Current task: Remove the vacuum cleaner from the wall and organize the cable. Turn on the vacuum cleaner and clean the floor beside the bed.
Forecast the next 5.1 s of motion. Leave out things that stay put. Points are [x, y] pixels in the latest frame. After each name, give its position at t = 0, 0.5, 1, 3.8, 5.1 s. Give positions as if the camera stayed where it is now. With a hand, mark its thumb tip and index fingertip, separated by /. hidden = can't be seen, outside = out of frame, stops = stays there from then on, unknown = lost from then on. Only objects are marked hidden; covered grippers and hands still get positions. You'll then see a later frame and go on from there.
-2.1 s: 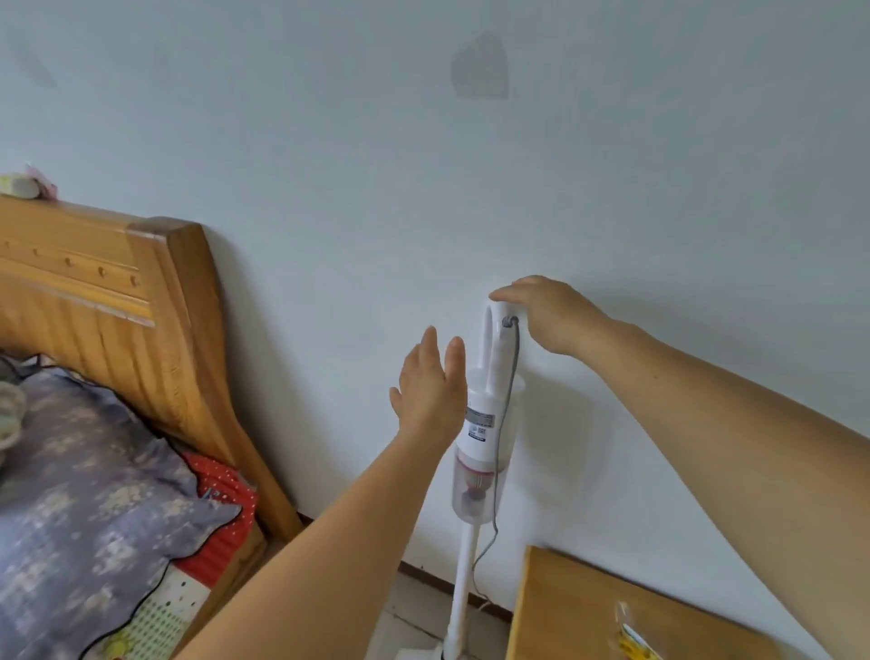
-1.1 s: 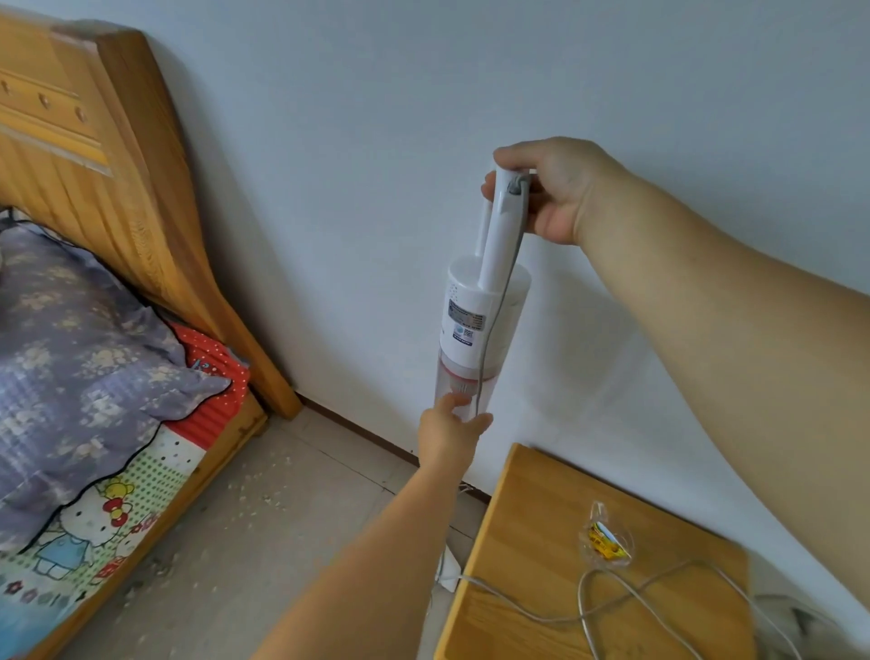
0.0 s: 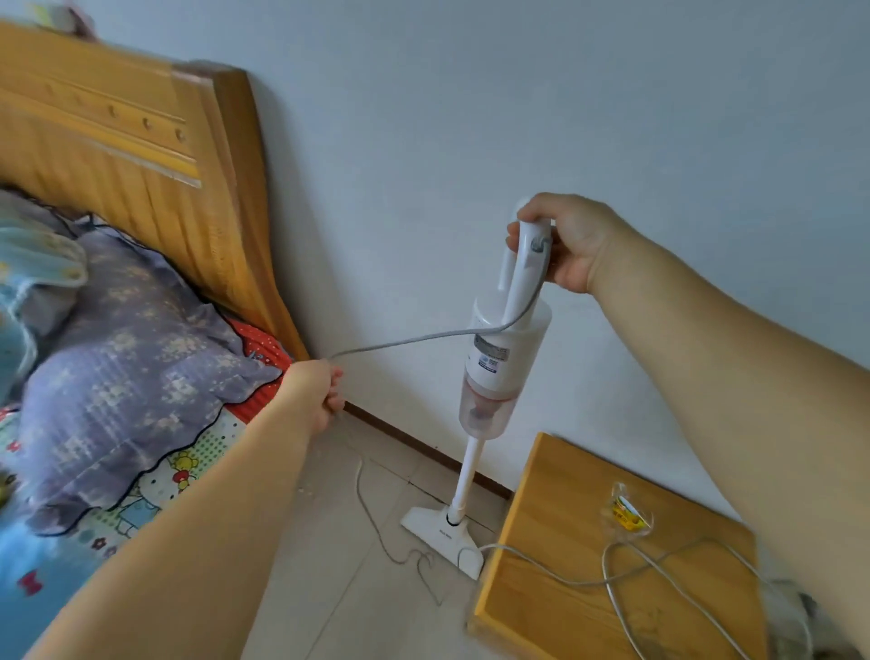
white stick vacuum cleaner: [498, 370] [413, 521] outside outside outside
gray power cable: [340, 355] outside hidden outside hidden
left hand: [329, 377]/[343, 374] [176, 245]/[208, 247] [24, 606]/[101, 575] outside outside
right hand: [515, 221]/[517, 219] [405, 338]/[413, 351] [445, 591]/[448, 596] outside unknown

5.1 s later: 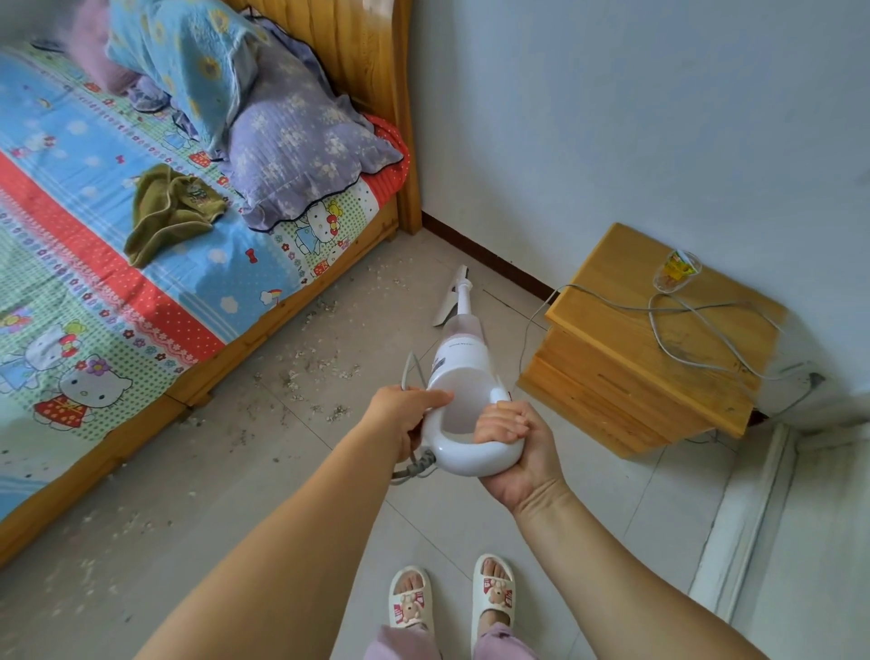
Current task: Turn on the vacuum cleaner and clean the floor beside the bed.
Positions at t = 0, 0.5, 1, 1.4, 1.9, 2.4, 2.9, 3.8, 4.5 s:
white stick vacuum cleaner: [464, 370] [457, 389] [446, 376] [450, 332] [508, 254] [518, 222] [497, 222] [444, 204] [448, 200]
gray power cable: [409, 370] [408, 405] [395, 393] [401, 353] [474, 283] [496, 258] [475, 259] [429, 246] [436, 242]
left hand: [457, 397]/[437, 402] [443, 431]/[438, 452] [435, 419]/[427, 438] [442, 370]/[439, 389] [505, 290]/[511, 305] [528, 266]/[534, 276] [509, 264]/[514, 277] [462, 246]/[466, 260] [469, 237]/[472, 250]
right hand: [492, 413]/[517, 420] [469, 417]/[487, 426] [456, 417]/[457, 418] [463, 371]/[465, 367] [524, 287]/[529, 281] [541, 251]/[541, 245] [522, 249]/[523, 241] [478, 226]/[475, 222] [487, 220]/[486, 213]

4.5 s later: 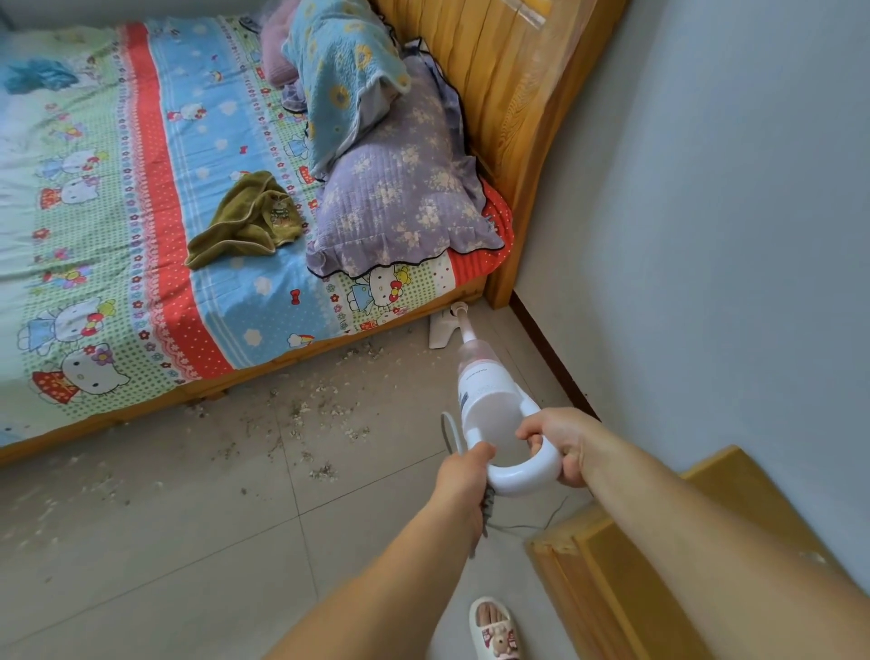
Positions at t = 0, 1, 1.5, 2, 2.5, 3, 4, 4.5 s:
white stick vacuum cleaner: [485, 384] [534, 414] [527, 437] [519, 468] [548, 516] [568, 541] [486, 580] [506, 563]
gray power cable: [447, 430] [448, 463] [346, 520] [293, 570] [290, 576] [294, 597] [287, 604] [294, 583]
left hand: [489, 449]/[491, 460] [474, 464]/[469, 494] [375, 532]/[389, 525] [315, 609]/[328, 589] [303, 606]/[329, 593] [299, 644]/[321, 628] [288, 652]/[305, 620] [299, 621]/[313, 587]
right hand: [522, 440]/[523, 436] [569, 468]/[566, 467] [565, 496]/[567, 487] [556, 512]/[568, 508] [591, 564]/[605, 567] [616, 585]/[625, 587] [534, 639]/[548, 649] [580, 627]/[560, 560]

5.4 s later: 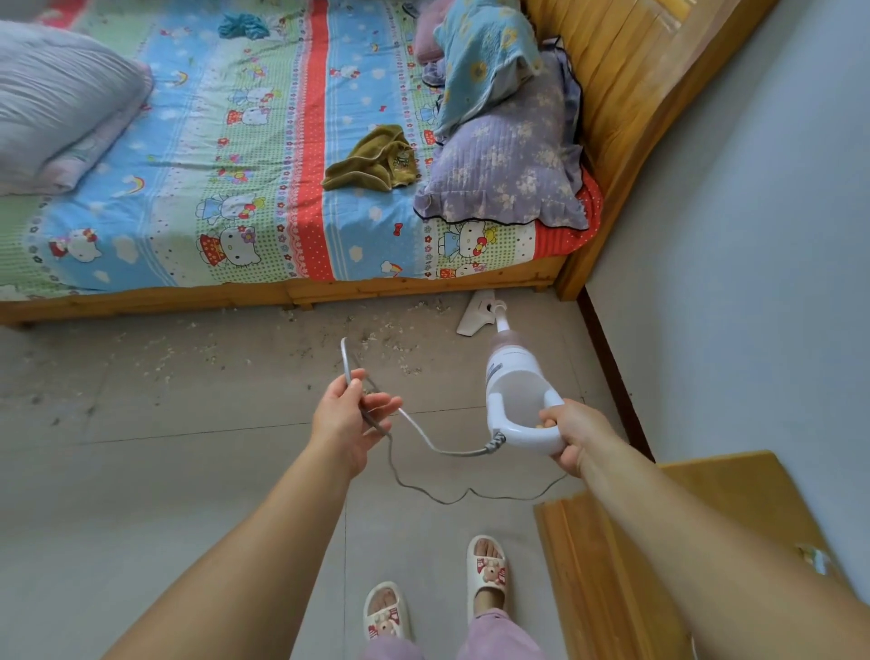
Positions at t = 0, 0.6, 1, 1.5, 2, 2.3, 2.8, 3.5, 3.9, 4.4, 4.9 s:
white stick vacuum cleaner: [514, 369] [535, 360] [536, 361] [533, 365] [511, 368] [497, 367] [509, 384] [515, 464] [548, 500] [537, 506] [501, 450]
gray power cable: [347, 365] [384, 341] [393, 339] [399, 341] [376, 351] [362, 358] [345, 372] [337, 412] [369, 438] [400, 461] [364, 437]
left hand: [351, 385]/[368, 374] [389, 359]/[402, 349] [397, 357]/[409, 347] [404, 358]/[415, 349] [381, 370]/[394, 359] [364, 380]/[379, 369] [347, 395]/[365, 385] [337, 437]/[357, 425] [369, 460]/[387, 445] [400, 484]/[419, 472] [366, 467]/[385, 454]
right hand: [544, 419]/[536, 405] [581, 415]/[570, 393] [583, 417]/[570, 389] [586, 421]/[573, 394] [558, 426]/[546, 396] [540, 421]/[533, 396] [539, 444]/[541, 423] [541, 545]/[547, 516] [589, 601]/[602, 555] [581, 600]/[582, 552] [536, 521]/[541, 484]

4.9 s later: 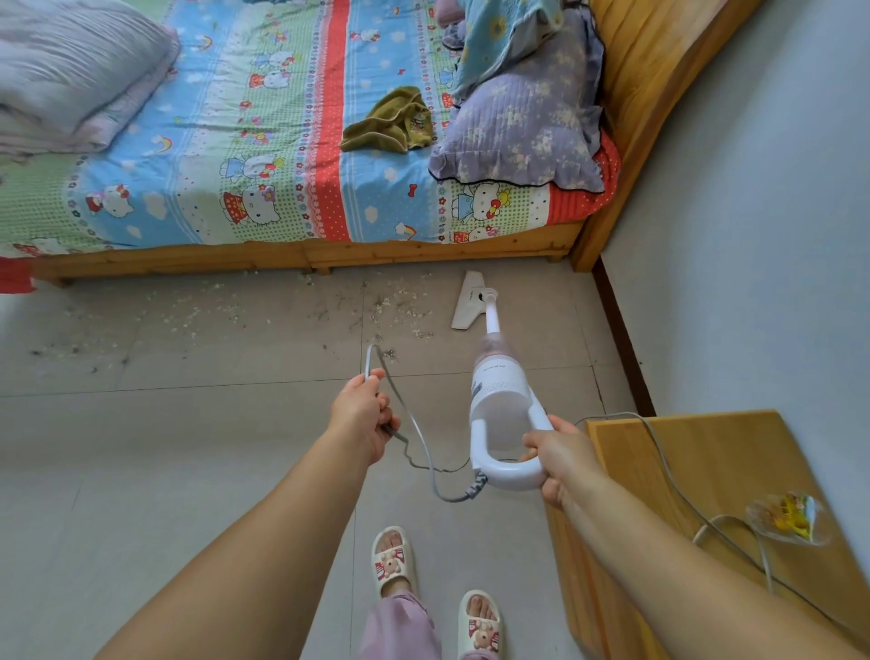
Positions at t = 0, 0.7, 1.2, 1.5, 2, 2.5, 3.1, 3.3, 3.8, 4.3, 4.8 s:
white stick vacuum cleaner: [499, 381] [452, 348] [460, 335] [452, 311] [485, 304] [481, 293] [500, 325] [494, 344] [477, 343] [520, 365] [495, 397]
gray power cable: [370, 358] [320, 342] [312, 317] [323, 304] [353, 297] [370, 286] [350, 306] [339, 324] [336, 324] [356, 325] [357, 341]
left hand: [371, 385]/[389, 375] [319, 366]/[339, 356] [311, 340]/[330, 330] [324, 332]/[343, 322] [359, 321]/[372, 311] [377, 312]/[390, 301] [356, 330]/[370, 318] [342, 345]/[358, 333] [340, 347]/[355, 335] [356, 345]/[372, 334] [355, 359]/[374, 348]
right hand: [528, 443]/[536, 414] [487, 397]/[493, 368] [492, 389]/[492, 376] [470, 360]/[472, 360] [513, 368]/[522, 364] [506, 361]/[522, 354] [530, 388]/[529, 373] [529, 409]/[525, 389] [513, 406]/[510, 384] [565, 432]/[566, 397] [536, 483]/[541, 447]

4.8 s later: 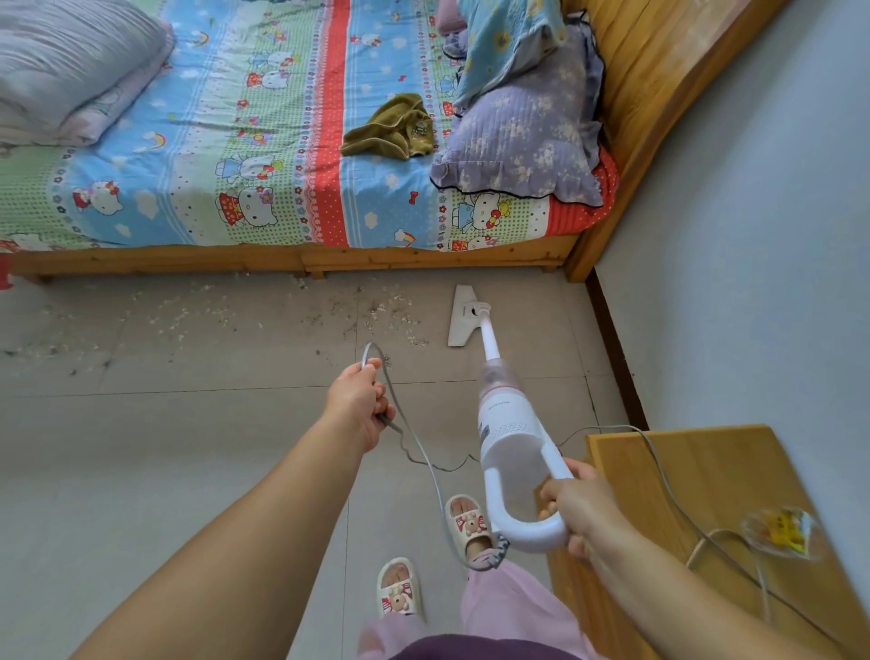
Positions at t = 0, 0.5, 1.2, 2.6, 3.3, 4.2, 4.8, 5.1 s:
white stick vacuum cleaner: [506, 412] [474, 417] [476, 406] [464, 369] [469, 373] [497, 445] [504, 475] [517, 490]
gray power cable: [368, 354] [345, 363] [357, 360] [346, 342] [334, 348] [361, 394] [383, 431] [397, 448]
left hand: [367, 373]/[386, 362] [345, 381]/[365, 371] [358, 378]/[378, 368] [346, 361]/[364, 350] [335, 368]/[352, 355] [359, 414]/[379, 402] [385, 449]/[402, 434] [400, 468]/[415, 452]
right hand: [549, 501]/[551, 463] [516, 500]/[516, 461] [522, 483]/[522, 447] [514, 427]/[509, 397] [524, 431]/[526, 399] [547, 534]/[548, 489] [571, 564]/[560, 515] [589, 581]/[578, 530]

